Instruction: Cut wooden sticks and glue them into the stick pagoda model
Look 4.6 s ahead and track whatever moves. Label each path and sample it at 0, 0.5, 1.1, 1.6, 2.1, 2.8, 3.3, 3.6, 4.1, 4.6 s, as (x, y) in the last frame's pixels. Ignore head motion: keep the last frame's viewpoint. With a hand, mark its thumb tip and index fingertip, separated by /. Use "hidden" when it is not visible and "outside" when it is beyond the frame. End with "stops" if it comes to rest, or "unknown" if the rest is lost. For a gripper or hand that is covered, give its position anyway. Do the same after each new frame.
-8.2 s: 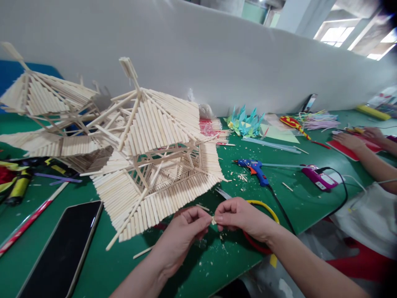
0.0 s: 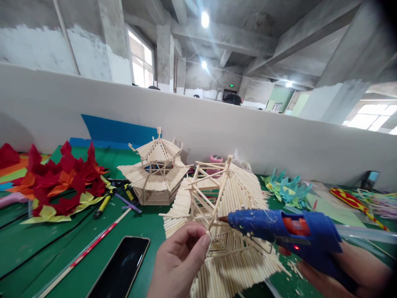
short wooden stick piece: (208, 234) (205, 232) (204, 227) (217, 225) (216, 224) (212, 222) (215, 218) stops
left hand: (212, 238)/(207, 236) (209, 235)/(206, 236) (203, 229)/(199, 225) (217, 227)/(216, 234) (213, 224)/(215, 229) (214, 222)/(214, 218) (219, 221)/(220, 221) stops

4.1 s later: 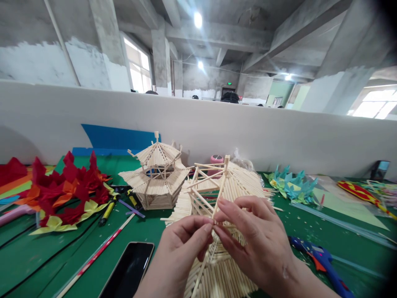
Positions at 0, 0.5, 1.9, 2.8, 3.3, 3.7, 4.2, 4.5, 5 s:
right hand: (223, 226)/(220, 201) (225, 230)/(219, 206) (236, 239)/(227, 206) (243, 232)/(240, 196) (245, 231)/(244, 195) (238, 236)/(226, 203) (236, 235)/(224, 206) (239, 236)/(229, 202) (233, 232)/(220, 203)

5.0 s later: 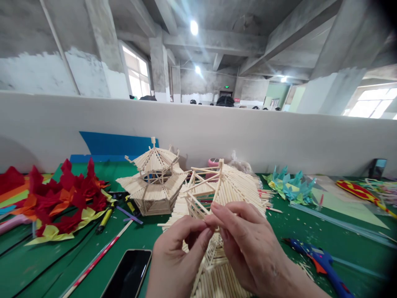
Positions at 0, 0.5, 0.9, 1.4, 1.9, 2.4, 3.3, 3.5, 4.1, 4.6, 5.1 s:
left hand: (210, 232)/(212, 235) (210, 231)/(211, 235) (211, 232)/(213, 233) (211, 234)/(212, 235) (212, 238)/(212, 221) (210, 238)/(215, 225) (212, 234)/(214, 221) (212, 234)/(213, 221) (212, 234)/(212, 220) (208, 236)/(214, 225) (208, 236)/(210, 222)
right hand: (227, 236)/(212, 208) (227, 238)/(213, 207) (227, 241)/(214, 209) (236, 237)/(225, 202) (250, 230)/(249, 198) (266, 230)/(271, 198) (303, 248)/(315, 217) (306, 250)/(317, 219) (304, 251)/(314, 219) (301, 249)/(310, 219) (298, 247)/(307, 218)

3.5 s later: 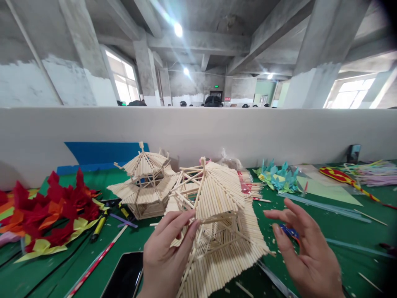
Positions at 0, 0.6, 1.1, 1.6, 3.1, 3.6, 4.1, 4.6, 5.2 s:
short wooden stick piece: (197, 217) (196, 218) (196, 218) (195, 218) (192, 221) (189, 220) stops
right hand: (278, 229)/(284, 201) (276, 230)/(282, 202) (274, 229)/(280, 202) (272, 228)/(278, 202) (220, 228)/(215, 199) (204, 227)/(192, 197) (204, 227)/(193, 198) (213, 223)/(203, 192) (207, 228)/(194, 197)

